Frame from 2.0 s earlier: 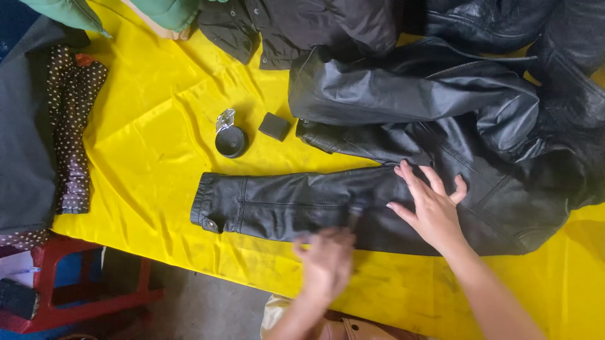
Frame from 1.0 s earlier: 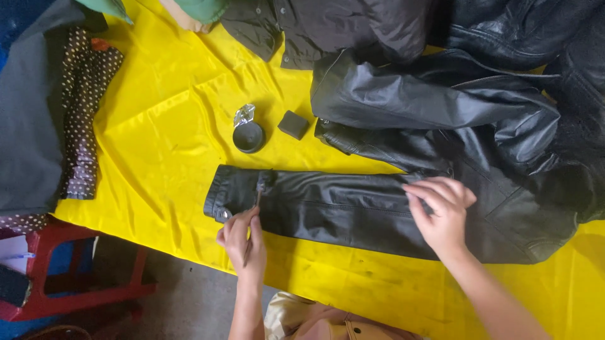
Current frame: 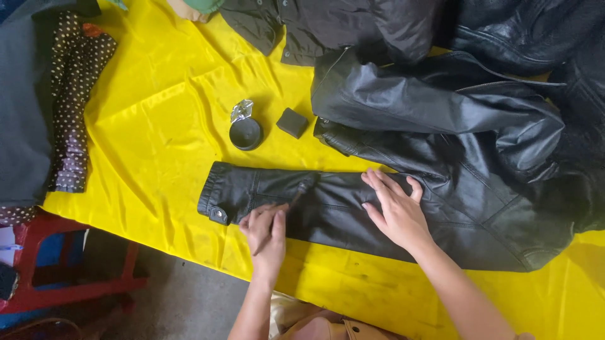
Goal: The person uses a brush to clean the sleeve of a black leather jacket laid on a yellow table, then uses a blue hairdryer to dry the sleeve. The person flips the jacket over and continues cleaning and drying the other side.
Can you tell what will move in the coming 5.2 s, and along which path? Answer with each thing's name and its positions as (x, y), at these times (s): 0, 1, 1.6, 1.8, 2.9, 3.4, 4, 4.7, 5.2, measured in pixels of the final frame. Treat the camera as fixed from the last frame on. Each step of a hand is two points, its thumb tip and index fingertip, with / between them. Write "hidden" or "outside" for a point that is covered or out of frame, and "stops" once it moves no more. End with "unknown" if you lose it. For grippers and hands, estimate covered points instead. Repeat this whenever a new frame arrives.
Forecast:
small black long-handled brush: (294, 199) (274, 193) (298, 226) (249, 211) (336, 236) (352, 247) (350, 261) (332, 213) (338, 216)
left hand: (278, 213)/(286, 210) (271, 213)/(274, 206) (288, 251)/(296, 238) (241, 232)/(246, 228) (330, 267)/(335, 259) (337, 280)/(344, 275) (332, 290)/(338, 278) (327, 234)/(331, 231) (322, 239)/(321, 235)
right hand: (365, 204)/(365, 174) (322, 203)/(319, 171) (320, 206)/(321, 173) (319, 208)/(320, 177) (441, 276)/(451, 255) (438, 272)/(441, 259) (436, 271)/(436, 261) (439, 272)/(437, 263) (441, 272)/(439, 265)

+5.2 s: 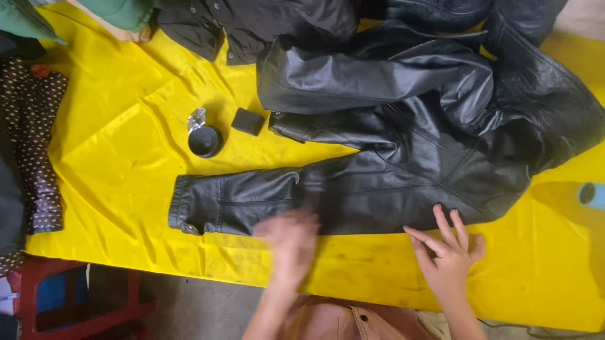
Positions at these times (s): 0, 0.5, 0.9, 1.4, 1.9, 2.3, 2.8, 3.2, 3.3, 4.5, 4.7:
small black long-handled brush: (309, 201) (158, 230) (136, 224) (146, 225) (150, 224) stops
blue hairdryer: (595, 195) (595, 195) outside outside (522, 170) (488, 172) (483, 172) (501, 185) (489, 182) (405, 161) (410, 163)
left hand: (298, 226)/(295, 222) (175, 241)/(172, 231) (153, 237)/(144, 222) (163, 247)/(154, 221) (165, 246)/(159, 221) stops
right hand: (414, 235)/(411, 229) outside outside (576, 246)/(592, 241) (510, 214)/(514, 198) (485, 206)/(503, 173) (486, 203)/(501, 173) (507, 217)/(521, 190) (497, 214)/(508, 185) (420, 193)/(434, 159) (424, 194)/(437, 159)

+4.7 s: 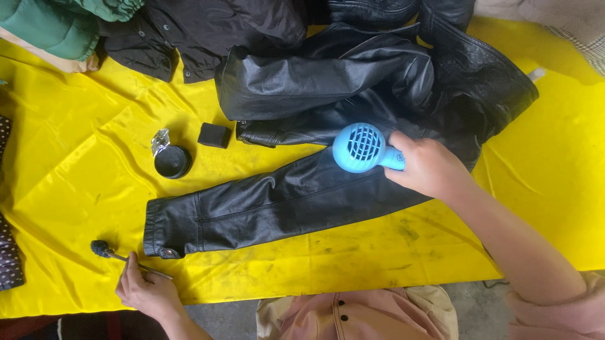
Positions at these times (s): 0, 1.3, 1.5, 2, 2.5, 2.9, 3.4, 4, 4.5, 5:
blue hairdryer: (364, 149) (422, 160) (426, 159) (382, 158) (351, 150) (369, 163) (355, 149) (381, 147) (354, 149) (309, 167)
left hand: (140, 279)/(133, 253) (142, 280)/(134, 254) (142, 280)/(134, 254) (142, 280)/(134, 254) (141, 280)/(135, 254) (141, 280)/(135, 254) (129, 294)/(103, 275) (218, 174)/(214, 181) (208, 189)/(203, 191) (177, 264)/(170, 254)
right hand: (383, 176)/(389, 142) (441, 186)/(449, 161) (444, 184)/(451, 160) (402, 186)/(406, 157) (369, 178)/(375, 146) (389, 189)/(393, 163) (374, 177)/(381, 149) (394, 179)/(404, 143) (373, 174)/(375, 150) (327, 190)/(327, 160)

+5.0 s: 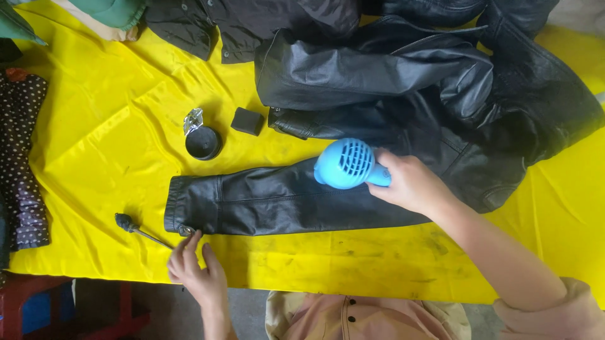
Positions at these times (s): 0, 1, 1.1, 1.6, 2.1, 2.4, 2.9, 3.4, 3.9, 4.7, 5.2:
blue hairdryer: (350, 165) (489, 188) (493, 189) (506, 204) (407, 200) (363, 200) (479, 195) (545, 213) (496, 214) (341, 201) (423, 186)
left hand: (204, 245)/(199, 235) (207, 252)/(204, 242) (207, 253)/(204, 243) (207, 253)/(204, 243) (205, 255)/(203, 245) (205, 256)/(202, 245) (204, 256)/(200, 246) (205, 256)/(203, 246) (205, 256)/(202, 246) (201, 256)/(198, 245) (199, 258)/(196, 247)
right hand: (367, 192)/(369, 161) (501, 216)/(513, 194) (506, 219)/(518, 196) (520, 235)/(531, 214) (429, 228)/(430, 204) (388, 225)/(389, 199) (491, 226)/(503, 210) (548, 244)/(565, 235) (509, 246)/(519, 230) (363, 227)/(364, 199) (436, 217)/(443, 199)

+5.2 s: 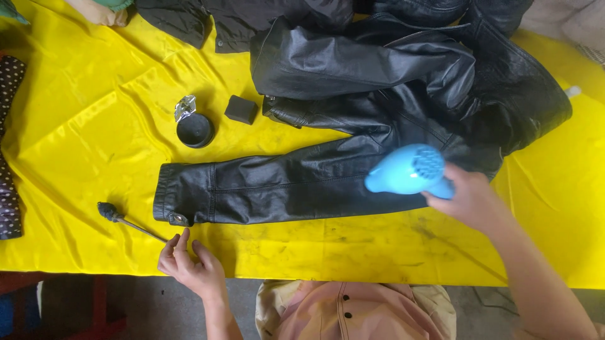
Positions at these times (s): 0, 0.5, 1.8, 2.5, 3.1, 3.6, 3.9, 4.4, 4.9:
blue hairdryer: (411, 171) (343, 176) (337, 142) (366, 197) (420, 174) (415, 177) (413, 158) (429, 146) (407, 131)
right hand: (424, 199)/(430, 183) (364, 202)/(365, 183) (354, 171)/(358, 147) (391, 222)/(393, 209) (432, 202)/(440, 184) (430, 203)/(436, 182) (424, 187)/(432, 170) (439, 177)/(449, 150) (416, 164)/(426, 138)

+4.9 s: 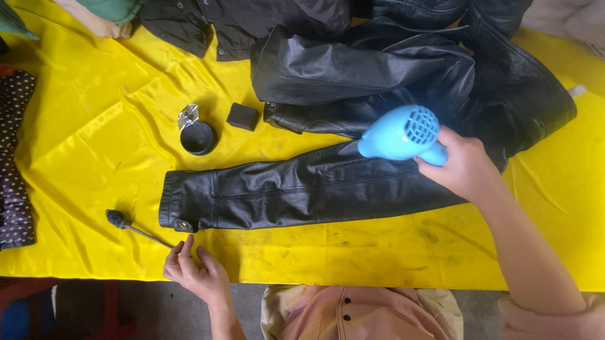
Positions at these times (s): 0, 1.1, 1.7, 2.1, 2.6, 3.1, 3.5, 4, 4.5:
blue hairdryer: (406, 135) (418, 146) (314, 170) (527, 140) (604, 167) outside stops
black leather jacket: (402, 102) (402, 102) (402, 102) (402, 102) (402, 102) (402, 102) (406, 129) (472, 86) (451, 87)
left hand: (195, 250)/(191, 238) (196, 249)/(192, 237) (195, 249)/(190, 237) (196, 248)/(193, 236) (199, 255)/(197, 240) (165, 232)/(144, 222) (188, 209)/(170, 204) (257, 228)/(244, 214) (243, 224)/(242, 213)
right hand: (417, 167)/(427, 140) (428, 178)/(440, 146) (335, 195)/(335, 170) (510, 171)/(538, 153) outside (508, 159)/(536, 149) (483, 93)/(511, 77) outside (443, 94)/(449, 93)

